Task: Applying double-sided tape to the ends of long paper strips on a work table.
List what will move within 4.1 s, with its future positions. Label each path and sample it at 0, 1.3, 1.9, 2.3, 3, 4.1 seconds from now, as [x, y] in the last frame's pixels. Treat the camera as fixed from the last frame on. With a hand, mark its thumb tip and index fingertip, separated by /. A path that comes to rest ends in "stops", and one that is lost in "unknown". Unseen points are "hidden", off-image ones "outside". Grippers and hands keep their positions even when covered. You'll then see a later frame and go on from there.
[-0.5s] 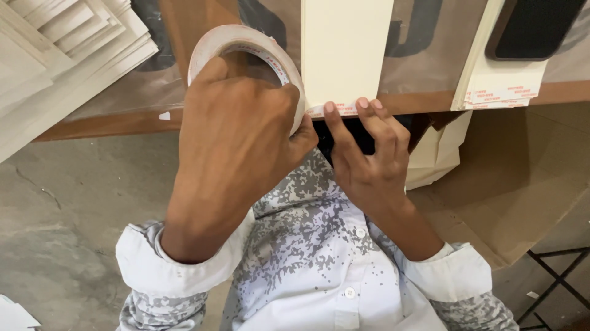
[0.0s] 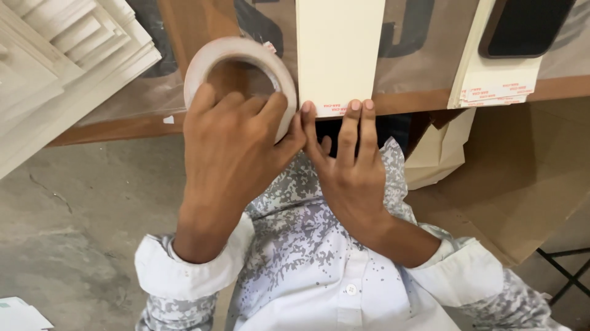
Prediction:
roll of double-sided tape: [240, 92] [208, 36] [208, 36] [208, 36] [208, 36] [250, 46]
long cream paper strip: [338, 55] outside outside outside outside hidden
black smartphone: [525, 26] [525, 26] [525, 26] outside outside outside
left hand: [299, 121]/[275, 122] [304, 83]/[286, 88] [342, 88]/[348, 92] [452, 69]/[445, 60] [496, 66]/[484, 23] [262, 105]/[256, 87]
right hand: [334, 132]/[309, 102] [337, 109]/[378, 68] [425, 87]/[428, 106] [491, 12]/outside [587, 13]/outside [345, 85]/[350, 44]

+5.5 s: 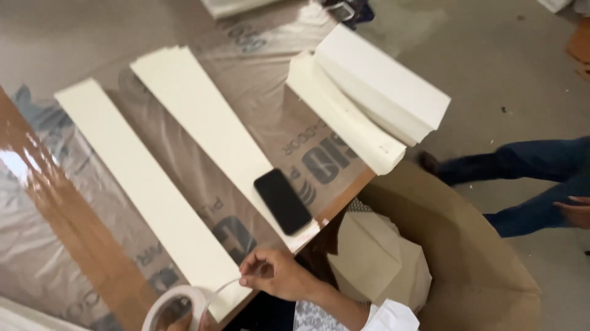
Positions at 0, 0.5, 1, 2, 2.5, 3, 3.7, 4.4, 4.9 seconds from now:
right hand: [241, 283]/[245, 276] [252, 270]/[253, 272] [251, 279]/[254, 281] [249, 291]/[250, 293] [245, 296]/[249, 294] [246, 297]/[249, 293] [244, 296]/[256, 291] [243, 323]/[222, 314] [245, 328]/[212, 321]

